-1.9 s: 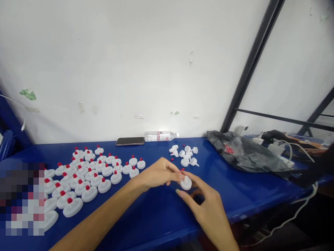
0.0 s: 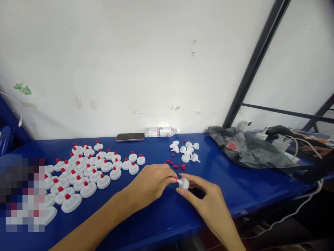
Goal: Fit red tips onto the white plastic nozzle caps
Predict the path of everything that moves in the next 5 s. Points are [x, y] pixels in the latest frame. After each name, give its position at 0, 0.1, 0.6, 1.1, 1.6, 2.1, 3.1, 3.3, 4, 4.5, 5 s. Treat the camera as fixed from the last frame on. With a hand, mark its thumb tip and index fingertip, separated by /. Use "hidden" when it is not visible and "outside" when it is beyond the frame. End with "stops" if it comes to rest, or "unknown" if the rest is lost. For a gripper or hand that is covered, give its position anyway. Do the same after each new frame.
white plastic nozzle cap: [184, 183] [184, 184] [184, 188] [171, 183] hidden hidden [140, 158] stops
white plastic nozzle cap: [186, 158] [186, 158] [186, 158] [186, 158] [186, 158] [186, 158] [201, 177] [199, 178] [193, 181] stops
small red tip: [176, 179] [177, 181] hidden hidden hidden hidden [139, 152] stops
left hand: [176, 178]/[179, 183] [171, 179]/[178, 184] [165, 192]/[174, 192] [171, 175]/[170, 181] [145, 160]/[145, 165] [167, 152]/[168, 153] [202, 172]/[193, 175] [189, 161]/[186, 167] [175, 163]/[175, 165] [179, 185]/[179, 182] [175, 177]/[178, 177]
right hand: [179, 188]/[179, 176] [179, 188]/[178, 176] [177, 194]/[176, 181] [179, 186]/[177, 173] [182, 184]/[177, 180] [187, 180]/[181, 178] [193, 175]/[194, 168] [189, 177]/[189, 172] [184, 181]/[184, 174] stops

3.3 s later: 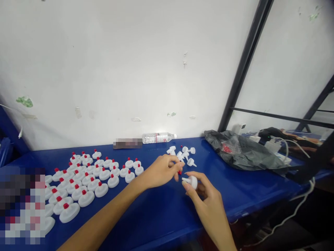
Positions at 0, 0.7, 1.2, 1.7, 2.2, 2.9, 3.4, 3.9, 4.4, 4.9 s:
white plastic nozzle cap: [192, 182] [186, 185] [185, 185] [186, 183] [183, 183] [184, 183] [185, 184] [185, 184] [185, 184] [184, 189]
left hand: [184, 166]/[181, 172] [172, 168]/[171, 170] [175, 190]/[175, 187] [171, 182]/[174, 182] [175, 183]/[179, 183] [178, 181]/[180, 180] [180, 180]/[180, 180] [181, 180]/[178, 183] [177, 177]/[174, 192] [174, 183]/[171, 199]
right hand: [184, 182]/[185, 177] [179, 185]/[180, 179] [178, 185]/[181, 182] [180, 185]/[182, 180] [182, 185]/[178, 177] [182, 184]/[181, 178] [182, 187]/[184, 183] [181, 188]/[181, 182] [181, 189]/[182, 179] [179, 195]/[180, 182]

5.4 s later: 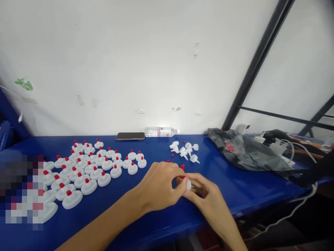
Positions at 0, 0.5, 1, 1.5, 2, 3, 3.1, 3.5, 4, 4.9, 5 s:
white plastic nozzle cap: [188, 184] [171, 173] [158, 165] [147, 158] stops
white plastic nozzle cap: [194, 159] [194, 159] [194, 159] [194, 159] [198, 164] [180, 186] [181, 185] [184, 182] [185, 180] stops
small red tip: [183, 177] [169, 167] [157, 160] [147, 153] stops
left hand: [184, 178]/[182, 185] [152, 155]/[152, 160] [148, 153]/[146, 158] [168, 165]/[171, 163] [166, 164]/[167, 167] [183, 171]/[179, 175] [182, 172]/[179, 175] [181, 172]/[180, 176] [182, 173]/[180, 175] [182, 173]/[179, 182] [181, 172]/[178, 182]
right hand: [179, 192]/[180, 179] [181, 184]/[178, 177] [181, 184]/[176, 183] [202, 162]/[199, 154] [196, 165]/[197, 165] [176, 186]/[176, 188] [177, 183]/[177, 185] [182, 179]/[180, 178] [182, 180]/[184, 172] [183, 180]/[188, 176] [184, 180]/[188, 174]

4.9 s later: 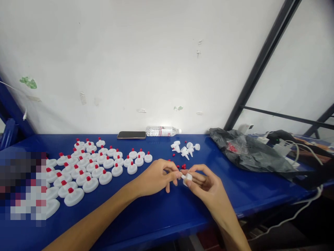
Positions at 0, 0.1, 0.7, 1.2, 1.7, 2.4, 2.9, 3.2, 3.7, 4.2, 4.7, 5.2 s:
white plastic nozzle cap: [187, 178] [187, 178] [189, 177] [187, 177] [177, 167] hidden hidden hidden [151, 159] stops
white plastic nozzle cap: [185, 151] [185, 151] [185, 151] [185, 151] [185, 151] [185, 151] [185, 151] [185, 151] [189, 161] [194, 174] [192, 175] [189, 177]
small red tip: hidden hidden [181, 173] [182, 172] hidden hidden hidden hidden [152, 154] stops
left hand: [184, 173]/[180, 182] [183, 172]/[179, 182] [182, 174]/[179, 187] [183, 169]/[180, 183] [174, 160]/[174, 169] [161, 157]/[157, 165] [155, 154]/[154, 155] [176, 153]/[176, 156] [186, 151]/[187, 152] [196, 168]/[193, 175] [167, 160]/[171, 163] [168, 160]/[171, 161]
right hand: [185, 180]/[189, 175] [185, 180]/[189, 174] [185, 183]/[185, 170] [183, 180]/[184, 173] [203, 194]/[202, 191] [204, 206]/[199, 205] [198, 202]/[191, 202] [198, 201]/[191, 201] [200, 199]/[192, 198] [187, 177]/[187, 168] [187, 177]/[184, 168] [183, 181]/[181, 168]

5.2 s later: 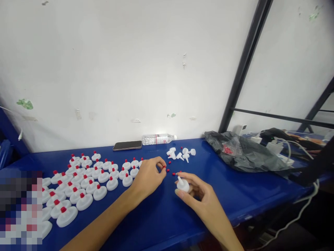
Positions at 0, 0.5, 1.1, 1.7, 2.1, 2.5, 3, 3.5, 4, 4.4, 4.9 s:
white plastic nozzle cap: [183, 185] [179, 188] [180, 187] [180, 189] [179, 192] [177, 188] [162, 176] [151, 167] [141, 158] stops
white plastic nozzle cap: [173, 155] [173, 155] [173, 155] [173, 155] [173, 155] [173, 155] [173, 155] [173, 155] [173, 155] [175, 163] [179, 176]
small red tip: [164, 167] hidden hidden [173, 184] hidden hidden hidden hidden [140, 153] stops
left hand: [163, 168]/[166, 169] [178, 175]/[176, 176] [179, 177]/[179, 180] [174, 180]/[176, 190] [173, 181]/[177, 190] [176, 175]/[176, 183] [157, 168]/[157, 174] [146, 165]/[147, 165] [170, 157]/[172, 153] [176, 155]/[175, 156] [185, 168]/[178, 180]
right hand: [176, 190]/[175, 176] [173, 192]/[175, 174] [174, 191]/[177, 173] [174, 194]/[177, 192] [174, 195]/[177, 194] [171, 192]/[174, 183] [180, 184]/[177, 181] [178, 185]/[175, 184] [178, 185]/[175, 185] [179, 185]/[176, 186] [181, 183]/[185, 166]

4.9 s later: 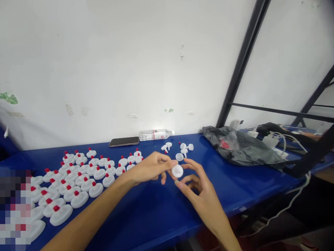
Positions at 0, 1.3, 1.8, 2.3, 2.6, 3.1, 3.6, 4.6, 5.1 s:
white plastic nozzle cap: [177, 171] [179, 179] [182, 177] [188, 174] [188, 176] [179, 171] [168, 168] [149, 163] [149, 163]
white plastic nozzle cap: [180, 157] [180, 157] [180, 157] [180, 157] [180, 157] [180, 157] [180, 157] [177, 160] [180, 176]
small red tip: hidden hidden [177, 169] [180, 170] [180, 173] hidden hidden [149, 158] [149, 158]
left hand: [183, 163]/[176, 176] [179, 165]/[180, 167] [181, 166]/[181, 168] [180, 169]/[182, 173] [177, 170]/[180, 181] [175, 162]/[174, 168] [154, 155]/[152, 157] [185, 160]/[185, 159] [189, 167]/[183, 171]
right hand: [178, 179]/[183, 161] [178, 177]/[174, 172] [181, 176]/[178, 170] [184, 175]/[183, 165] [184, 177]/[183, 166] [187, 172]/[181, 165] [193, 169]/[182, 170] [184, 175]/[182, 169] [178, 179]/[186, 172]

